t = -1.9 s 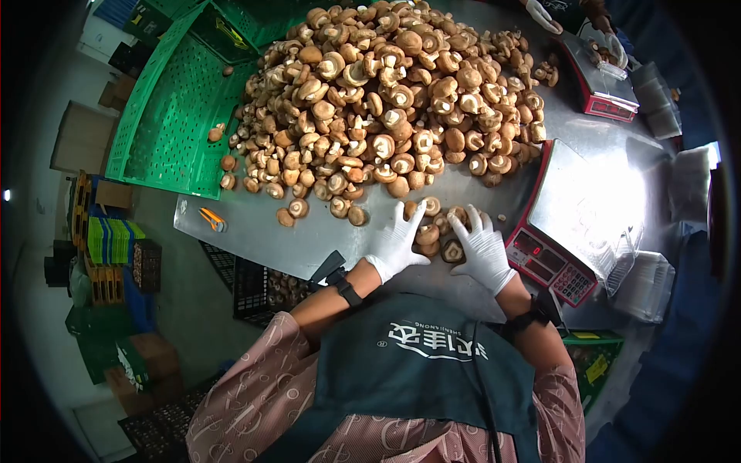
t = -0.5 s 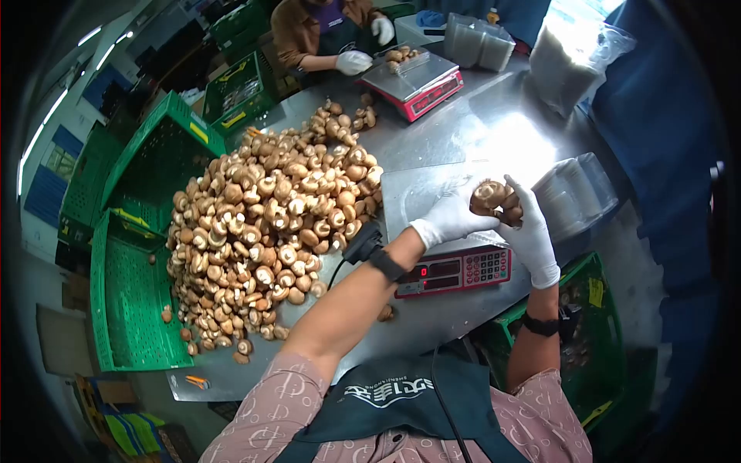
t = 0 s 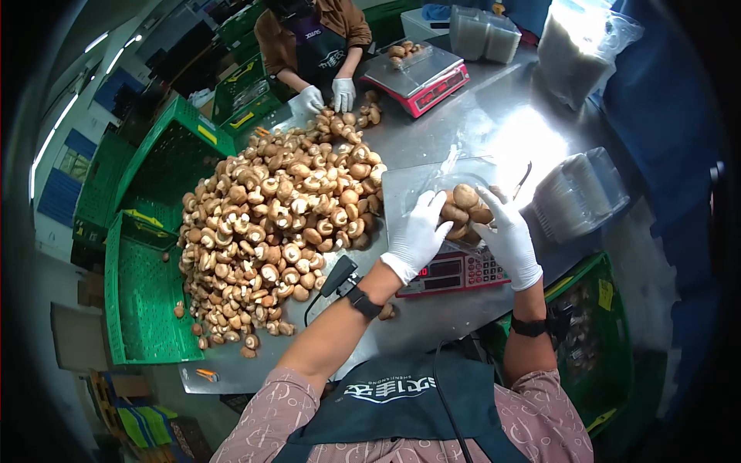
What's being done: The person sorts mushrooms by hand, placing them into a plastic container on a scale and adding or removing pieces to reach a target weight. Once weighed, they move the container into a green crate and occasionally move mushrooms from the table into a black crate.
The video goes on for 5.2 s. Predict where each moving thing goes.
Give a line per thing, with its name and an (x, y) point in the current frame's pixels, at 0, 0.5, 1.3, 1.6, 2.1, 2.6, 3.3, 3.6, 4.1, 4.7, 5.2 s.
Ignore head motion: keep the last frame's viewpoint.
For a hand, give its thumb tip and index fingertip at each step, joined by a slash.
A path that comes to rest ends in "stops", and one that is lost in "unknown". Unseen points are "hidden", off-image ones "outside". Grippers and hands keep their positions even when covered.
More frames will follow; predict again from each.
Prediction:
brown mushroom: (388, 310) (382, 313) (348, 299) (368, 308) (479, 223) (457, 231) stops
large brown mushroom: hidden hidden hidden hidden hidden hidden hidden (337, 241) (366, 216) (433, 210) (419, 198)
left hand: (449, 225)/(442, 195) (387, 321)/(379, 297) (332, 293)/(342, 286) (373, 313)/(385, 305) (350, 298)/(363, 292) (369, 258)/(381, 253) (371, 255)/(376, 251) (353, 260)/(348, 247) (359, 223)/(363, 215) (423, 227)/(426, 204) (413, 206)/(412, 201)
right hand: (480, 228)/(482, 189) (449, 263)/(446, 252) (366, 322)/(356, 299) (372, 320)/(358, 300) (467, 227)/(474, 195) (484, 219)/(483, 196) (510, 182)/(523, 175) (511, 180)/(524, 173) (513, 180)/(523, 172) (517, 181)/(530, 162) (516, 185)/(525, 167)

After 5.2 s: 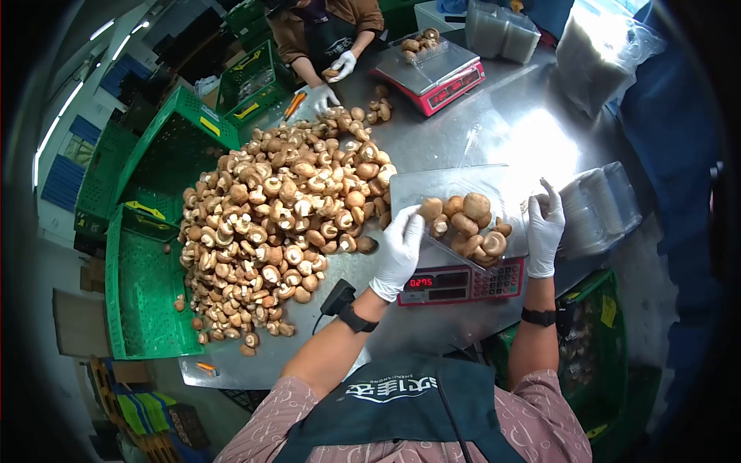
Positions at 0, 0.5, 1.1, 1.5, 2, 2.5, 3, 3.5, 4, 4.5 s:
large brown mushroom: (430, 210) (380, 252) (341, 294) (292, 337) hidden hidden hidden hidden hidden hidden
brown mushroom: hidden hidden (270, 328) (270, 328) (270, 328) (268, 327) (318, 286) (386, 264) (450, 227) (450, 227)
left hand: (422, 218)/(422, 212) (363, 262)/(380, 250) (338, 309)/(332, 293) (292, 350)/(284, 338) (267, 381)/(255, 375) (268, 334)/(261, 328) (306, 295)/(310, 286) (371, 280)/(382, 266) (440, 227)/(445, 214) (417, 215)/(429, 228)
right hand: (531, 199)/(542, 180) (531, 195)/(535, 186) (537, 190)/(540, 182) (543, 189)/(547, 180) (549, 189)/(555, 184) (550, 200)/(554, 193) (531, 197)/(535, 187) (528, 199)/(529, 192) (523, 199)/(531, 190) (523, 261)/(505, 234)

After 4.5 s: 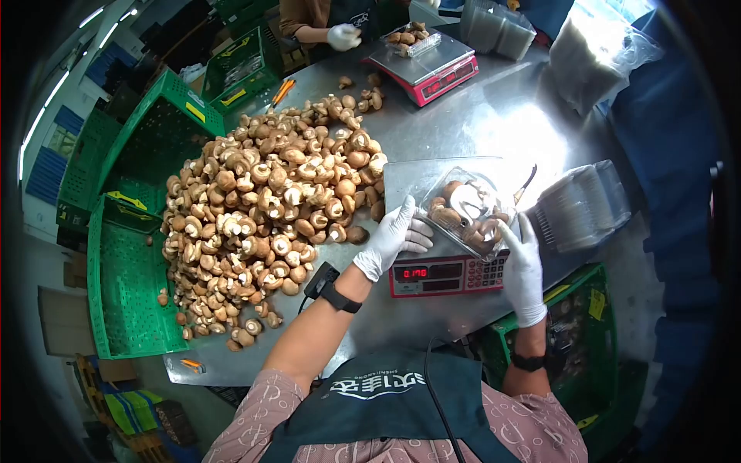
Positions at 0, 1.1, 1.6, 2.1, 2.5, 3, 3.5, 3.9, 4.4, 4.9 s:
clear plastic clamshell container: (468, 212) (472, 300) (565, 362) (566, 352) hidden hidden hidden hidden hidden hidden
handful of brown mushrooms: (470, 211) (473, 301) (567, 362) (566, 352) hidden hidden hidden hidden hidden hidden
clear plastic clamshell container: hidden hidden hidden hidden hidden (566, 196) (487, 213) (458, 213) stops
left hand: (414, 204)/(425, 217) (426, 332)/(421, 331) (496, 383)/(511, 365) (389, 328)/(395, 322) (344, 348)/(348, 341) (308, 366)/(302, 358) (292, 336)/(303, 328) (305, 340)/(310, 328) (252, 341)/(221, 331) (254, 336)/(242, 328)
right hand: (519, 252)/(503, 225) (497, 355)/(488, 350) (564, 378)/(570, 371) (566, 361)/(568, 356) (593, 199)/(594, 192) (606, 187)/(610, 185) (503, 217)/(504, 210) (355, 317)/(339, 296) (310, 337)/(301, 331) (274, 331)/(255, 307)

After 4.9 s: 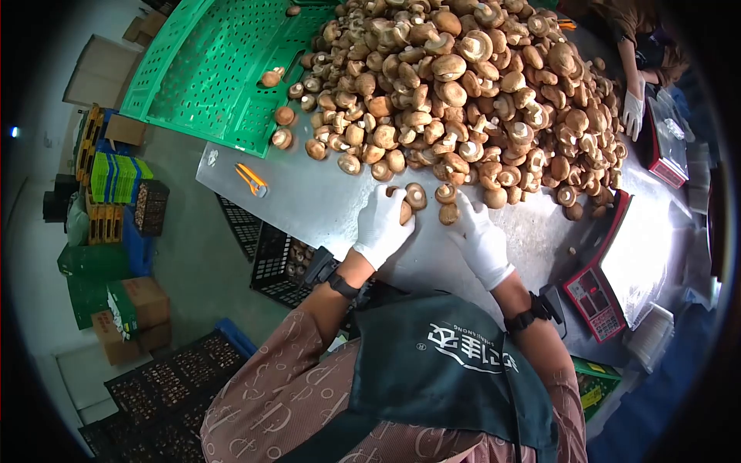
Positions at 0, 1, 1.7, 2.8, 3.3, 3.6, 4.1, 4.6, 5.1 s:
handful of brown mushrooms: (405, 203) (509, 223) (658, 286) (636, 285) stops
small handful of brown mushrooms: (448, 205) (558, 275) (656, 298) (642, 300) hidden hidden hidden hidden hidden
cluster of brown mushrooms: hidden hidden hidden hidden (536, 139) (514, 178) (484, 212) stops
brown mushroom: hidden hidden hidden hidden hidden hidden (533, 230) (535, 240) (528, 245)
brown mushroom: hidden hidden hidden hidden hidden hidden (382, 246) (405, 205) (428, 215)
left hand: (411, 216)/(405, 195) (503, 194)/(533, 208) (654, 295)/(665, 274) (556, 265)/(576, 242) (541, 144)/(542, 111) (515, 197)/(529, 174) (464, 263)/(474, 234) (399, 216)/(377, 190) (435, 226)/(426, 193)
right hand: (454, 233)/(461, 194) (587, 277)/(557, 266) (655, 295)/(667, 296) (641, 313)/(648, 305) (546, 176)/(568, 151) (521, 200)/(534, 165) (508, 270)/(520, 245) (521, 274)/(535, 255) (523, 271)/(534, 254)

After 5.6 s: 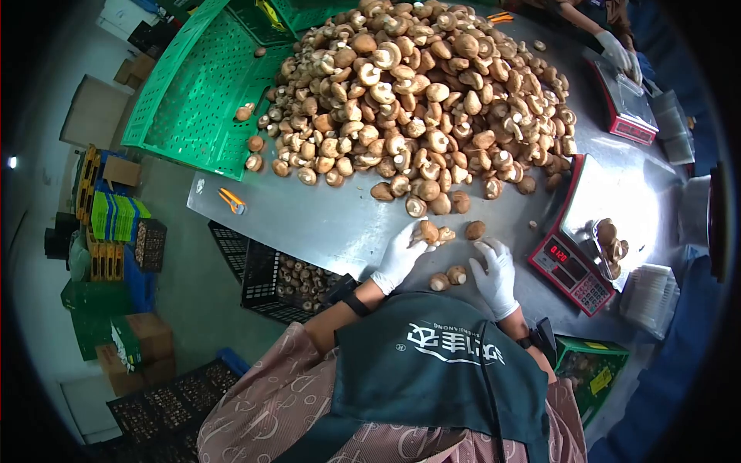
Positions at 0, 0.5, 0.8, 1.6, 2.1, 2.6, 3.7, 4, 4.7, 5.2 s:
brown mushroom: (475, 230) (475, 230) (475, 230) (479, 228) (496, 243) (476, 275) (476, 248) hidden hidden hidden
brown mushroom: (428, 231) (459, 252) (459, 252) (459, 252) (459, 252) (459, 252) (444, 255) (428, 244) hidden hidden
brown mushroom: (445, 235) (421, 225) (313, 221) hidden hidden hidden hidden hidden hidden hidden
brown mushroom: (456, 274) (455, 286) (479, 254) (475, 272) (475, 272) (476, 280) hidden hidden hidden hidden
brown mushroom: (440, 281) (440, 281) (440, 281) (440, 281) (440, 281) (440, 281) (440, 281) (440, 285) (482, 242) (453, 221)
brown mushroom: (382, 191) (382, 191) (382, 191) (386, 190) (417, 233) (438, 230) (449, 235) (436, 224) (281, 238) (302, 202)
left hand: (426, 241)/(426, 219) (421, 227)/(422, 219) (312, 227)/(302, 212) (386, 200)/(382, 182) (403, 230)/(423, 226) (421, 231)/(438, 218) (450, 244)/(455, 232) (425, 226)/(442, 222) (291, 256)/(275, 238) (431, 206)/(435, 176)
right hand: (476, 262)/(481, 244) (452, 295)/(450, 279) (477, 261)/(481, 246) (476, 236)/(487, 217) (495, 258)/(500, 233) (473, 285)/(477, 262) (465, 252)/(469, 239) (446, 295)/(440, 276) (478, 250)/(489, 228) (449, 235)/(449, 211)

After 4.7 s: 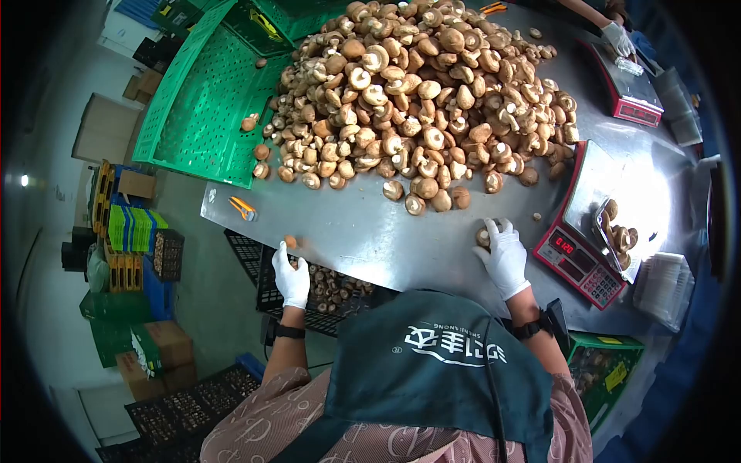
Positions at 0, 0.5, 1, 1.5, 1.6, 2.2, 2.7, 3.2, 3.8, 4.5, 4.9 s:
brown mushroom: (484, 237) (453, 217) (615, 220) hidden hidden hidden hidden hidden hidden hidden hidden
brown mushroom: (289, 242) (309, 205) stops
brown mushroom: hidden hidden hidden (640, 256) (643, 258) (628, 224) (645, 230) (651, 257) (494, 223) (486, 247) (489, 261)
left hand: (298, 258)/(282, 242) (430, 203)/(432, 173) (433, 213)/(434, 182) (426, 205)/(423, 175) (427, 207)/(423, 178) (485, 248)/(497, 230) (492, 239)/(504, 223) (501, 237)/(509, 221) (485, 212)/(498, 204) (470, 239)/(482, 215) (466, 248)/(474, 224)
right hand: (480, 245)/(490, 222) (449, 231)/(449, 207) (596, 223)/(618, 206) (655, 226)/(660, 222) (657, 230)/(660, 226) (624, 225)/(634, 210) (646, 235)/(655, 224) (671, 239)/(668, 229) (643, 219)/(640, 209) (502, 225)/(499, 218) (479, 264)/(481, 251)

